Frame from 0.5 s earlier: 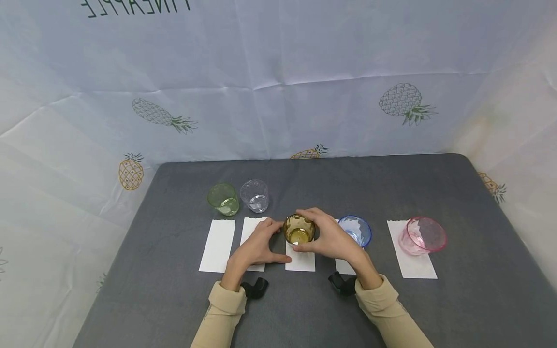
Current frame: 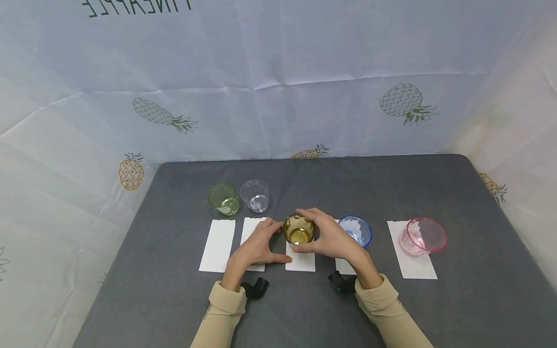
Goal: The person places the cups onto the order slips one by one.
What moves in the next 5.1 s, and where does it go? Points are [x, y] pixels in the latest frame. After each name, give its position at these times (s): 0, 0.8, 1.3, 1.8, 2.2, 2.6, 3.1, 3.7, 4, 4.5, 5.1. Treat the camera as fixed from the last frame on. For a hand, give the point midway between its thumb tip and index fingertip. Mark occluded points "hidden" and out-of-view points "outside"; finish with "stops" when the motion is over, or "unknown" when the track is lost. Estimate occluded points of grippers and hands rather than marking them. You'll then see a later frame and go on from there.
left hand: [289, 246] [290, 246] [289, 247] [289, 248] [289, 249] [289, 249] [289, 249] [289, 249] [290, 248] [279, 240] [256, 238]
right hand: [295, 231] [294, 230] [294, 231] [294, 233] [294, 233] [293, 233] [294, 232] [294, 232] [293, 230] [285, 216] [268, 203]

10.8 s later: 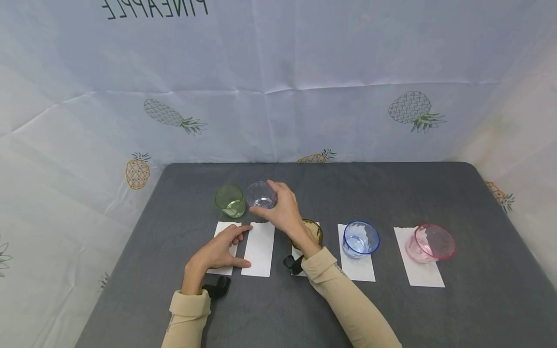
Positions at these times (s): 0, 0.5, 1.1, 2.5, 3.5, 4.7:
clear glass cup: [261, 197] [259, 201] [253, 214] [253, 237] stops
right hand: [258, 194] [256, 199] [250, 215] [250, 237] stops

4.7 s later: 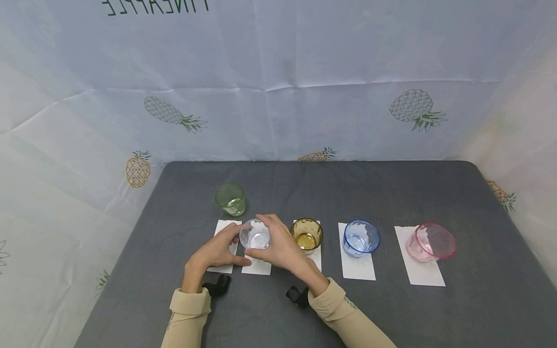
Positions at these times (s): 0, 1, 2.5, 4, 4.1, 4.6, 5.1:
left hand: [250, 251] [250, 250] [244, 242] [216, 242] stops
right hand: [250, 236] [250, 235] [246, 228] [223, 196] [223, 195] [224, 195] [230, 196]

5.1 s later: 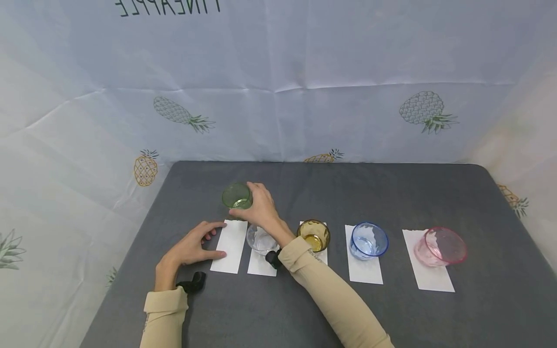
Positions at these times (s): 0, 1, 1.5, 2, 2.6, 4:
green glass cup: [238, 198] [237, 199] [240, 199] [241, 199] [240, 201] [221, 214]
right hand: [237, 197] [237, 196] [240, 198] [239, 198] [239, 200] [219, 215]

